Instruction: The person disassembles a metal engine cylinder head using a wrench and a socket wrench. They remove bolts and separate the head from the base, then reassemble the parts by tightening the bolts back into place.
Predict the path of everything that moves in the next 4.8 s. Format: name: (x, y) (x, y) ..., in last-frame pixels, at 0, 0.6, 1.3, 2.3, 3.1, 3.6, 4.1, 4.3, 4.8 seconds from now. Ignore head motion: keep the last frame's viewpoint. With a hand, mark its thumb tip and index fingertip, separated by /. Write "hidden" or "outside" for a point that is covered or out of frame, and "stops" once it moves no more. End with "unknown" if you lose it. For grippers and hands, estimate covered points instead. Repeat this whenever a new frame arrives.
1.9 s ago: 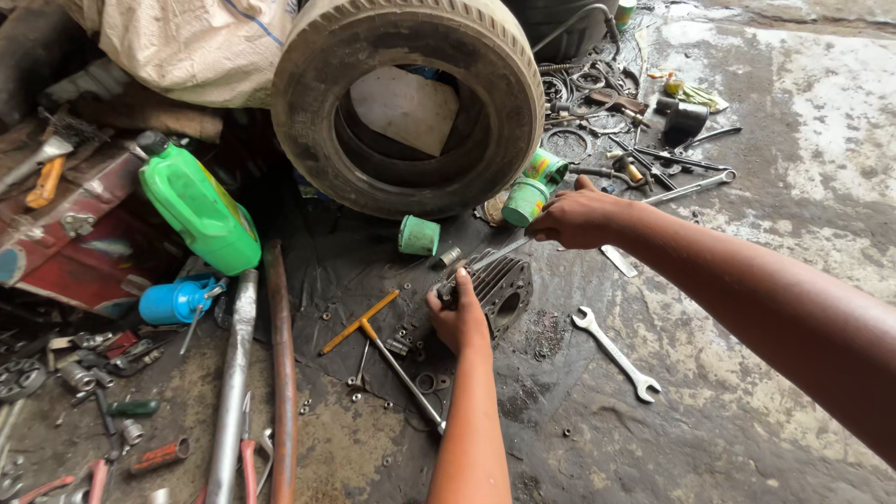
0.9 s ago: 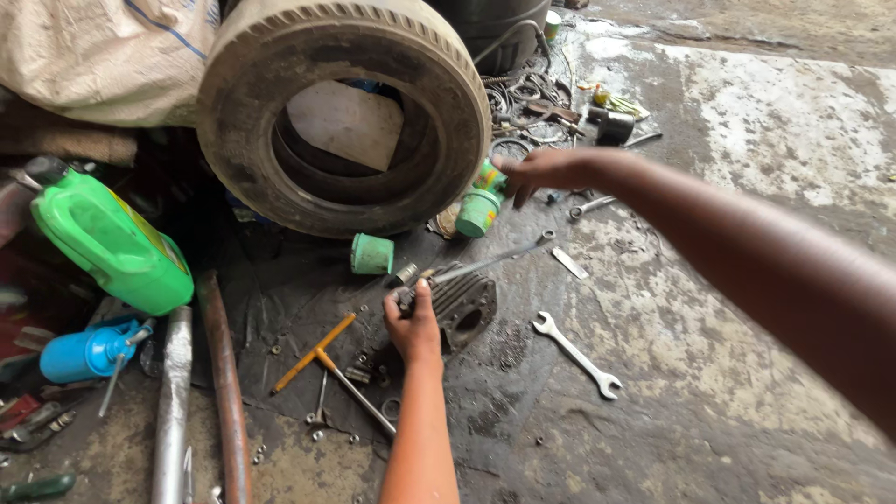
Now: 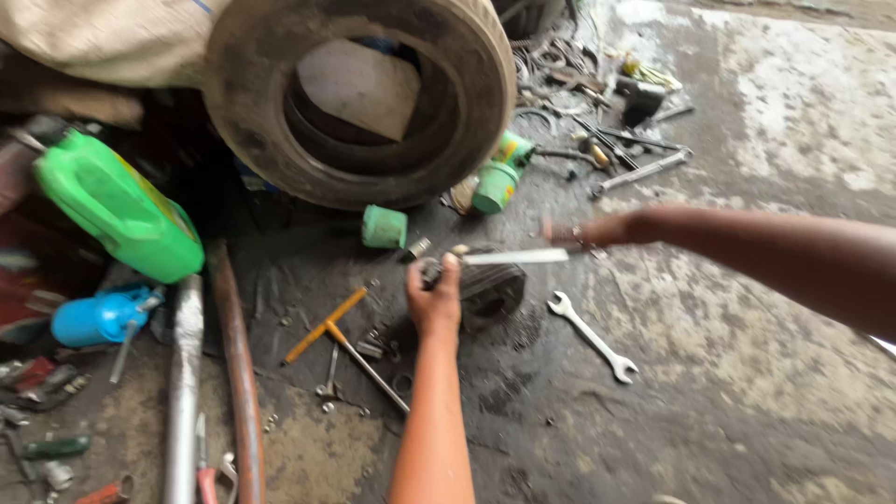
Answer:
finned metal cylinder head: (482, 286) (487, 290) (488, 287) (485, 286) (472, 278) (468, 277) (465, 280) (457, 279) (471, 283)
long silver ring wrench: (529, 256) (524, 254) (520, 226) (512, 300) (499, 276) (503, 286) (507, 277) (498, 268) (511, 253)
left hand: (455, 263)/(439, 269) (455, 261)/(444, 267) (451, 263)/(437, 265) (445, 263)/(439, 272) (411, 265)/(425, 277) (414, 278)/(414, 277) (419, 287)/(413, 285) (411, 290)/(414, 282) (417, 288)/(426, 278)
right hand: (545, 226)/(549, 237) (527, 249)/(553, 252) (525, 228)/(546, 250) (522, 304)/(528, 324) (503, 275)/(530, 293) (508, 289)/(536, 304) (512, 273)/(547, 289) (508, 268)/(542, 282) (523, 264)/(554, 248)

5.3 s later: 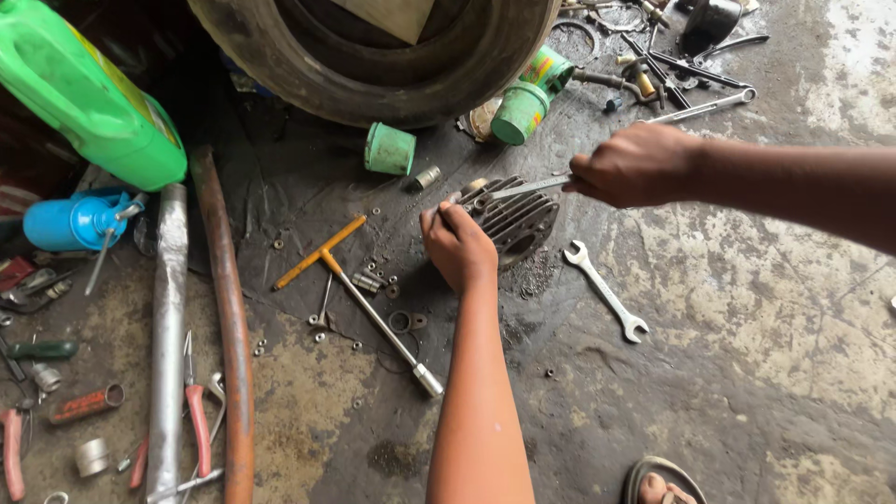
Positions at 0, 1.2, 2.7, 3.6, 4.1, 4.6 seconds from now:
long silver ring wrench: (552, 182) (567, 211) (550, 163) (539, 166) (548, 180) (621, 57)
left hand: (445, 206)/(458, 200) (453, 206)/(461, 200) (459, 186)/(472, 183) (459, 190)/(471, 181) (457, 189)/(466, 183) (459, 188)/(464, 181)
right hand: (573, 196)/(599, 183) (596, 214)/(619, 209) (565, 169)/(632, 176) (537, 173)/(611, 158) (530, 186)/(588, 200) (585, 75)/(580, 112)

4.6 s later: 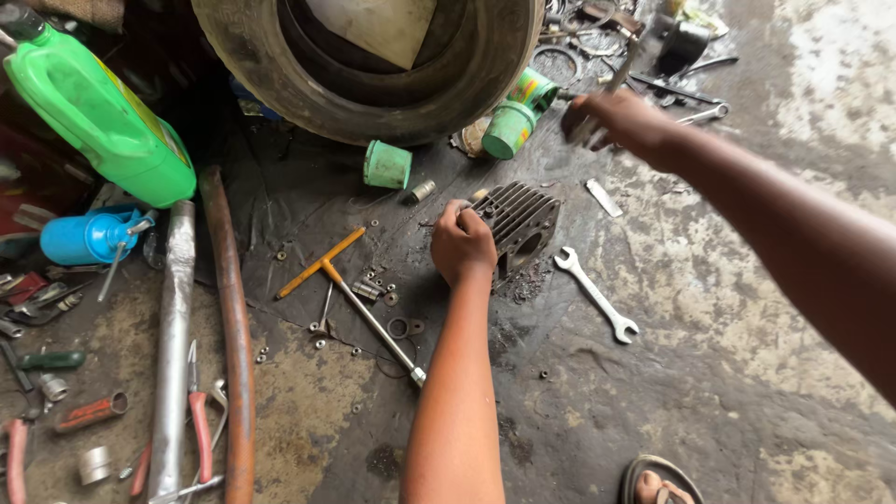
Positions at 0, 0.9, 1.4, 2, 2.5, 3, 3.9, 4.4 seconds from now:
finned metal cylinder head: (512, 227) (509, 231) (511, 225) (510, 229) (507, 239) (508, 244) (522, 240) (521, 238)
long silver ring wrench: (610, 87) (576, 185) (553, 197) (535, 194) (536, 196) (549, 197) (580, 210) (581, 211)
left hand: (464, 207)/(468, 201) (464, 209)/(470, 205) (462, 207)/(466, 205) (461, 208)/(465, 206) (461, 200)/(463, 198) (492, 217)/(475, 209) (506, 207)/(474, 208) (506, 213)/(475, 209)
right hand: (578, 103)/(576, 137) (541, 184)/(544, 200) (543, 170)/(544, 189) (529, 188)/(568, 220) (528, 198)/(574, 216) (541, 204)/(584, 215) (547, 214)/(592, 231) (543, 213)/(585, 212)

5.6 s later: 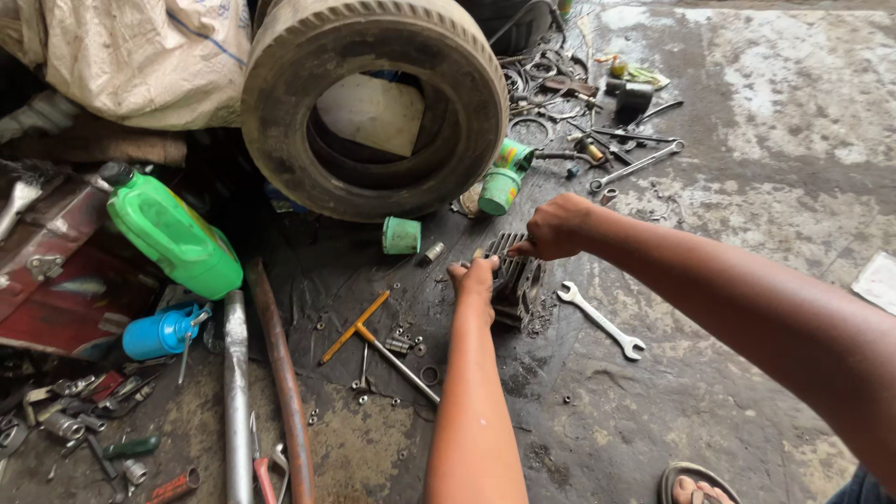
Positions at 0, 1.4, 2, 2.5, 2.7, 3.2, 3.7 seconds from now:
long silver ring wrench: (549, 227) (562, 247) (568, 265) (566, 271) (563, 275) (562, 268) (524, 236)
left hand: (494, 258)/(468, 260) (493, 257)/(462, 261) (490, 258)/(469, 264) (473, 262)/(463, 267) (473, 273)/(460, 272) (466, 270)/(462, 266) (468, 276)/(441, 275)
right hand: (510, 259)/(564, 248) (501, 263)/(554, 266) (503, 267)/(554, 278) (499, 267)/(551, 287) (499, 265)/(545, 278) (501, 265)/(541, 278) (504, 229)/(526, 253)

